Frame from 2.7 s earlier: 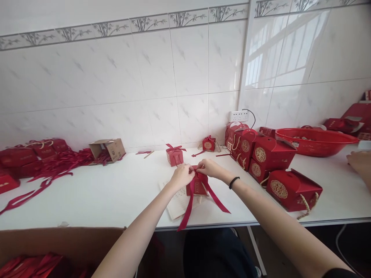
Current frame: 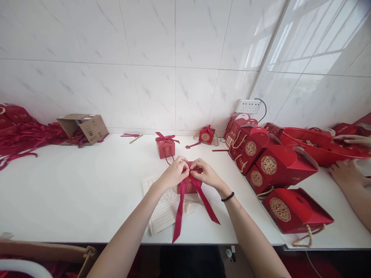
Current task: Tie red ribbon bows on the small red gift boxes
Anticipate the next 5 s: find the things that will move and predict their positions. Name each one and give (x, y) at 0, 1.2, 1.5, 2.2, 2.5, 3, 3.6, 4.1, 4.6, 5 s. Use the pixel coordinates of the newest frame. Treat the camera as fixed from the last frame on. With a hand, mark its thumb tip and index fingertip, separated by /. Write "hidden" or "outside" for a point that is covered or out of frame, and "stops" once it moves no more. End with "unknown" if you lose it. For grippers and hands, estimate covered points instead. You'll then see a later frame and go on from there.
small red gift box: (189, 182) (195, 201) (193, 199) (196, 195) (196, 195) (196, 192) stops
red satin ribbon: (189, 176) (195, 193) (194, 190) (205, 179) (205, 176) (217, 179) (195, 177) (195, 176) (195, 147) (201, 138)
left hand: (189, 170)/(188, 175) (193, 190)/(192, 190) (192, 189)/(191, 191) (192, 185)/(192, 189) (190, 194)/(199, 182) (188, 184)/(195, 183) (141, 162)/(144, 176) (139, 155)/(142, 158) (196, 134)/(190, 140) (199, 134)/(201, 129)
right hand: (192, 172)/(191, 172) (195, 180)/(198, 184) (198, 181)/(201, 182) (246, 163)/(243, 157) (248, 162)/(248, 160) (274, 162)/(276, 157) (256, 165)/(268, 161) (253, 160)/(251, 164) (207, 126)/(206, 135) (208, 125)/(209, 129)

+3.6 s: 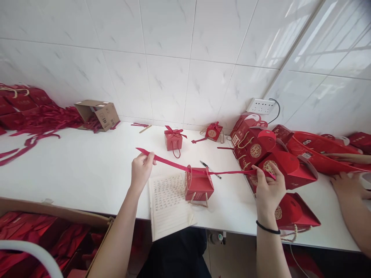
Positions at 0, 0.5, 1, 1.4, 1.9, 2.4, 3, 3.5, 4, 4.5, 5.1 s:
red satin ribbon: (200, 171) (200, 171) (205, 147) (211, 140) (209, 140) (206, 144) (208, 155) (210, 150) (204, 165) (202, 172) (200, 175)
left hand: (153, 153)/(155, 166) (152, 147)/(154, 150) (207, 135)/(200, 140) (210, 136)/(212, 131) (217, 137)/(216, 138) (210, 135)/(208, 138) (210, 148)/(219, 154) (208, 150)/(210, 150) (176, 160)/(174, 161) (166, 168)/(163, 169) (163, 169)/(161, 172)
right hand: (258, 168)/(270, 164) (256, 164)/(253, 166) (219, 130)/(216, 137) (219, 129)/(219, 132) (214, 131)/(219, 125) (210, 149)/(207, 150) (210, 150)/(212, 142) (219, 142)/(221, 134) (242, 158)/(249, 155) (249, 174)/(255, 173) (246, 181)/(252, 180)

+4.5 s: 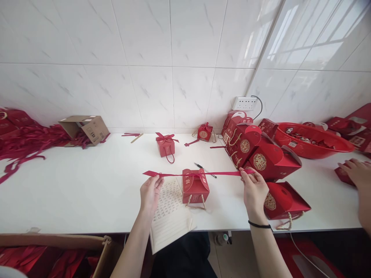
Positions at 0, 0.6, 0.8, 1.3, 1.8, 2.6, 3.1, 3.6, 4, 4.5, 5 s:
red satin ribbon: (196, 175) (195, 178) (195, 177) (196, 150) (190, 156) (188, 176) (194, 177) stops
left hand: (160, 176)/(157, 177) (158, 177)/(155, 180) (164, 153)/(164, 157) (192, 139)/(191, 146) (192, 139)/(190, 144) (162, 161)/(162, 165) (184, 179)/(180, 186) (182, 176)/(176, 184) (180, 177)/(174, 184) (181, 176)/(176, 183) (186, 176)/(178, 182)
right hand: (241, 171)/(247, 169) (239, 177)/(245, 176) (236, 155)/(238, 154) (200, 133)/(206, 130) (189, 177)/(190, 174) (201, 170)/(198, 167) (201, 171)/(200, 172) (205, 173)/(212, 185) (213, 174)/(216, 182) (211, 176)/(214, 185) (207, 174)/(205, 182)

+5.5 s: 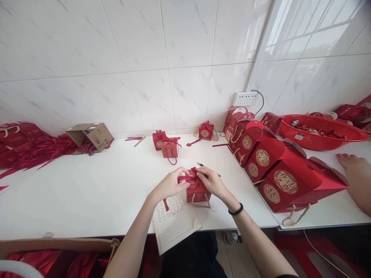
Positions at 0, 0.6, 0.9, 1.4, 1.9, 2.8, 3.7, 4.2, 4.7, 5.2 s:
left hand: (189, 183)/(189, 177) (195, 170)/(196, 176) (195, 164)/(196, 167) (193, 177)/(196, 177) (194, 170)/(196, 179) (190, 170)/(195, 178) (191, 185)/(191, 189) (188, 182)/(188, 185) (187, 181)/(186, 186) (192, 178)/(190, 179)
right hand: (197, 172)/(193, 176) (198, 175)/(193, 175) (197, 175)/(199, 171) (196, 172)/(199, 174) (200, 173)/(198, 174) (204, 175)/(201, 180) (206, 169)/(214, 185) (205, 174)/(211, 184) (210, 174)/(215, 184) (195, 168)/(195, 171)

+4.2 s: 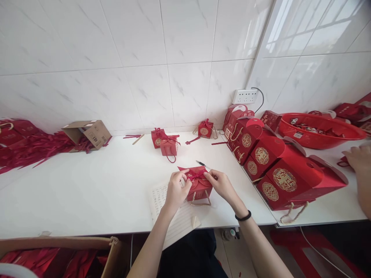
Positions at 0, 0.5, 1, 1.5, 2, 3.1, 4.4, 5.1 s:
left hand: (187, 181)/(187, 183) (186, 180)/(185, 185) (191, 176)/(189, 177) (191, 178)/(189, 172) (198, 178)/(199, 179) (198, 178)/(199, 177) (191, 178)/(188, 185) (185, 175)/(184, 176)
right hand: (204, 172)/(211, 182) (209, 172)/(214, 182) (194, 166)/(194, 169) (188, 169)/(188, 173) (188, 165)/(188, 168) (206, 157)/(209, 156) (211, 172)/(211, 179) (218, 162)/(219, 172)

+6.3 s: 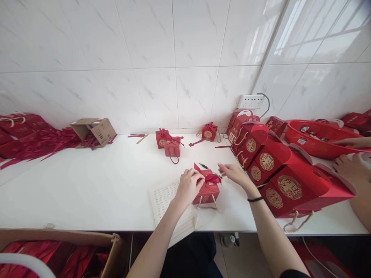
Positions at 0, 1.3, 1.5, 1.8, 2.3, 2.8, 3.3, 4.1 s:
small red gift box: (206, 189) (205, 188) (205, 187) (208, 184) (201, 184) (202, 187) (203, 187) (207, 187)
red satin ribbon: (208, 178) (204, 178) (204, 177) (209, 176) (202, 178) (203, 181) (203, 181) (207, 188)
left hand: (203, 179)/(205, 181) (196, 179)/(193, 171) (203, 189)/(190, 172) (198, 178)/(193, 168) (195, 180)/(192, 173) (192, 173)/(191, 168) (195, 184)/(193, 175) (194, 182)/(190, 192)
right hand: (215, 163)/(218, 174) (220, 161)/(217, 168) (221, 175)/(211, 172) (228, 185)/(223, 184) (224, 192)/(221, 193) (214, 210)/(212, 187) (206, 197)/(211, 169) (208, 200)/(219, 173)

